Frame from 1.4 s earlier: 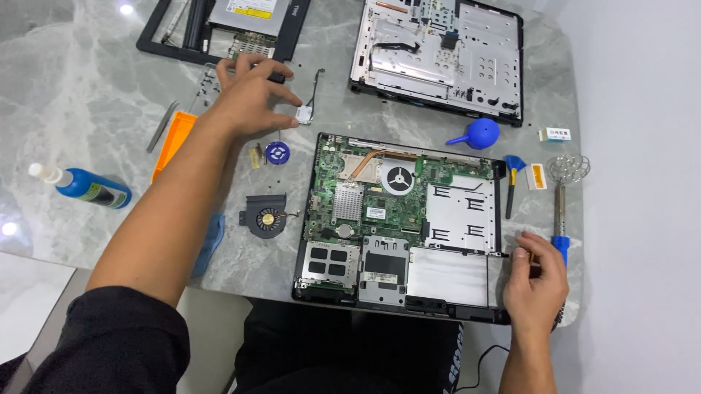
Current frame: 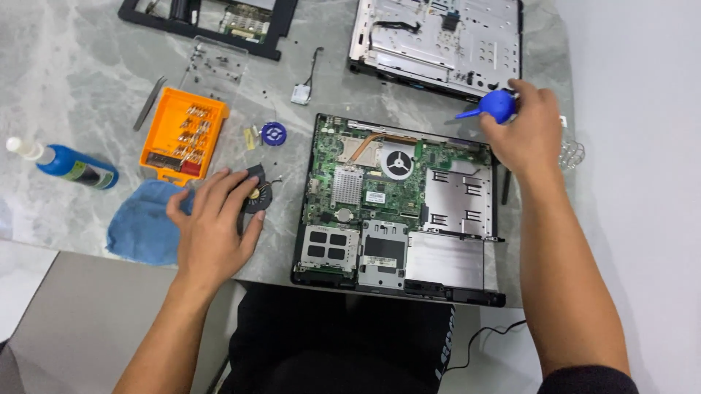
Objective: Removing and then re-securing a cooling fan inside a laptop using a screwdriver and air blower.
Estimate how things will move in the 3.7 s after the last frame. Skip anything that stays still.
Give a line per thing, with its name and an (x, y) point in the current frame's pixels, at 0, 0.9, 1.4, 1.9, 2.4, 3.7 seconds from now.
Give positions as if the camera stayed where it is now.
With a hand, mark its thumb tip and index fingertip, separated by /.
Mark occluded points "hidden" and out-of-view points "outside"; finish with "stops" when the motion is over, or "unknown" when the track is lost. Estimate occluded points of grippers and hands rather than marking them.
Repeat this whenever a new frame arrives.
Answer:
blue rubber air blower: (496, 106) (463, 168) (459, 156) (450, 132) (456, 128) (483, 103)
black and orange screwdriver: hidden (488, 168) (483, 158) (469, 127) (477, 123) (522, 121)
black laptop cooling fan: (255, 192) (241, 184) stops
laptop base with exposed motherboard: (399, 210) (394, 206) (392, 203) (388, 199) (392, 196) (391, 204)
left hand: (258, 211)/(256, 182) (320, 283)/(327, 259) (320, 284)/(318, 263) (319, 278)/(313, 248) (321, 275)/(314, 245) (317, 274)/(317, 266)
right hand: (485, 117)/(513, 84) (443, 175)/(470, 155) (444, 163)/(465, 146) (442, 146)/(456, 126) (443, 134)/(462, 122) (524, 109)/(512, 98)

